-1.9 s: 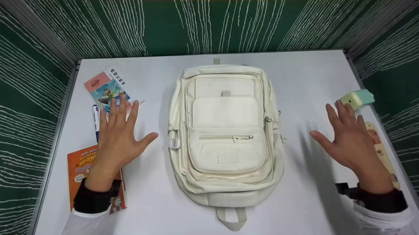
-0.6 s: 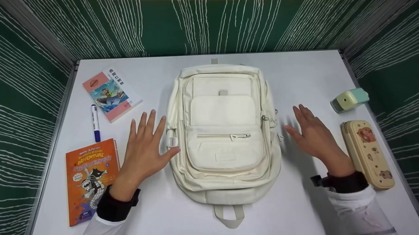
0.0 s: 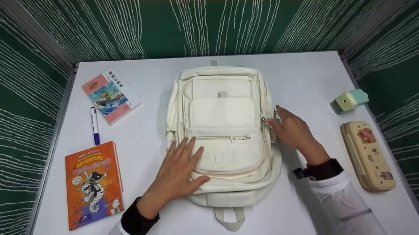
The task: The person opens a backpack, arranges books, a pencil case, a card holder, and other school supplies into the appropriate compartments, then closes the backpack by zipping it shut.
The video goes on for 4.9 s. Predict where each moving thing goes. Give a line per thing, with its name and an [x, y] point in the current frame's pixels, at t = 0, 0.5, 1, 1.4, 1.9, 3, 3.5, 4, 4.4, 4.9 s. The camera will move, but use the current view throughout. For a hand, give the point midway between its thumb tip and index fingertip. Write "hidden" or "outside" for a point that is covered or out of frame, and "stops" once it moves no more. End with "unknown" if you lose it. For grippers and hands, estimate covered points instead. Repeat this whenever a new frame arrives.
cream backpack: [223, 134] [224, 135] [223, 134] [222, 133] [225, 129] [230, 127] [230, 126] [231, 124] [235, 123] [237, 123]
left hand: [214, 161] [240, 184] [232, 182] [218, 176] [200, 167] [183, 140] [213, 168] [206, 166] [201, 156] [198, 151]
right hand: [281, 112] [277, 108] [280, 115] [283, 123] [286, 137] [283, 158] [298, 143] [295, 148] [294, 156] [292, 162]

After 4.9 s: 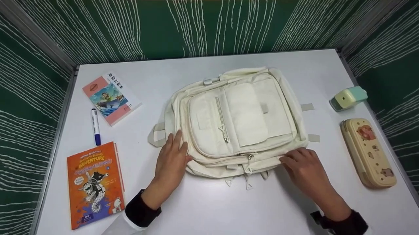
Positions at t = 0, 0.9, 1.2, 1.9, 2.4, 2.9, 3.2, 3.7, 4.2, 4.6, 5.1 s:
cream backpack: [236, 121] [237, 117] [238, 115] [238, 115] [238, 115] [238, 115] [238, 115] [238, 115] [240, 114] stops
left hand: [197, 150] [203, 137] [204, 132] [233, 175] [236, 174] [239, 175] [233, 173] [214, 174] [190, 160] [181, 144] [173, 128]
right hand: [291, 159] [290, 153] [289, 151] [290, 151] [289, 151] [289, 151] [289, 151] [290, 151] [294, 150] stops

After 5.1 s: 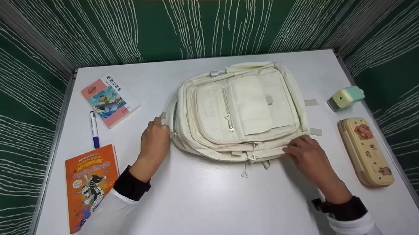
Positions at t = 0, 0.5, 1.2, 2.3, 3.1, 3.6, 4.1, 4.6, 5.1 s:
cream backpack: [238, 112] [241, 112] [241, 112] [238, 113] [241, 119] [243, 122] [243, 123] [242, 124] [239, 123]
left hand: [172, 130] [183, 150] [195, 164] [219, 174] [223, 181] [208, 175] [196, 171] [182, 166] [182, 167]
right hand: [294, 150] [300, 143] [304, 132] [274, 141] [251, 171] [259, 175] [263, 175] [274, 172] [282, 167]

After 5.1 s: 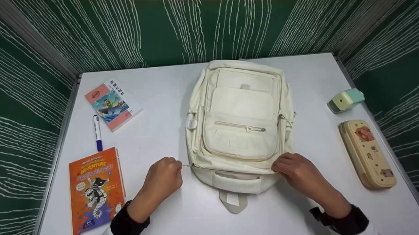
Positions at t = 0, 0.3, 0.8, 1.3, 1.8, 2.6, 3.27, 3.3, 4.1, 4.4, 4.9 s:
left hand: [184, 170] [184, 171] [178, 167] [184, 162] [192, 162] [187, 140] [188, 120] [188, 120] [177, 139] [159, 150] [115, 172]
right hand: [284, 170] [288, 167] [290, 164] [282, 167] [239, 168] [246, 171] [245, 172] [245, 172] [257, 169] [256, 165] [257, 157]

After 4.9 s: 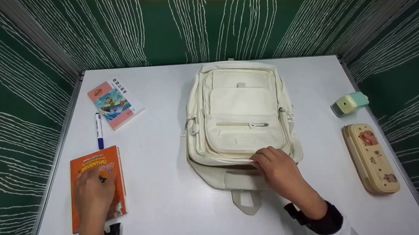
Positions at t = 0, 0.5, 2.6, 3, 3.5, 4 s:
orange adventure book: [98, 189] [99, 187] [103, 190] [122, 181] [155, 187] [192, 191]
left hand: [116, 171] [102, 195] [93, 205] [111, 191] [144, 184] [179, 179]
right hand: [260, 159] [261, 154] [263, 149] [263, 144] [267, 132] [268, 127]

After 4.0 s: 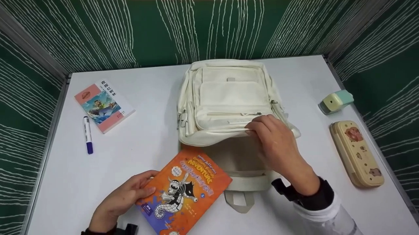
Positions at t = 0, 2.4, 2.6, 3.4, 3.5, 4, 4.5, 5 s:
right hand: [258, 126] [253, 150] [254, 151] [248, 167] [248, 168] stops

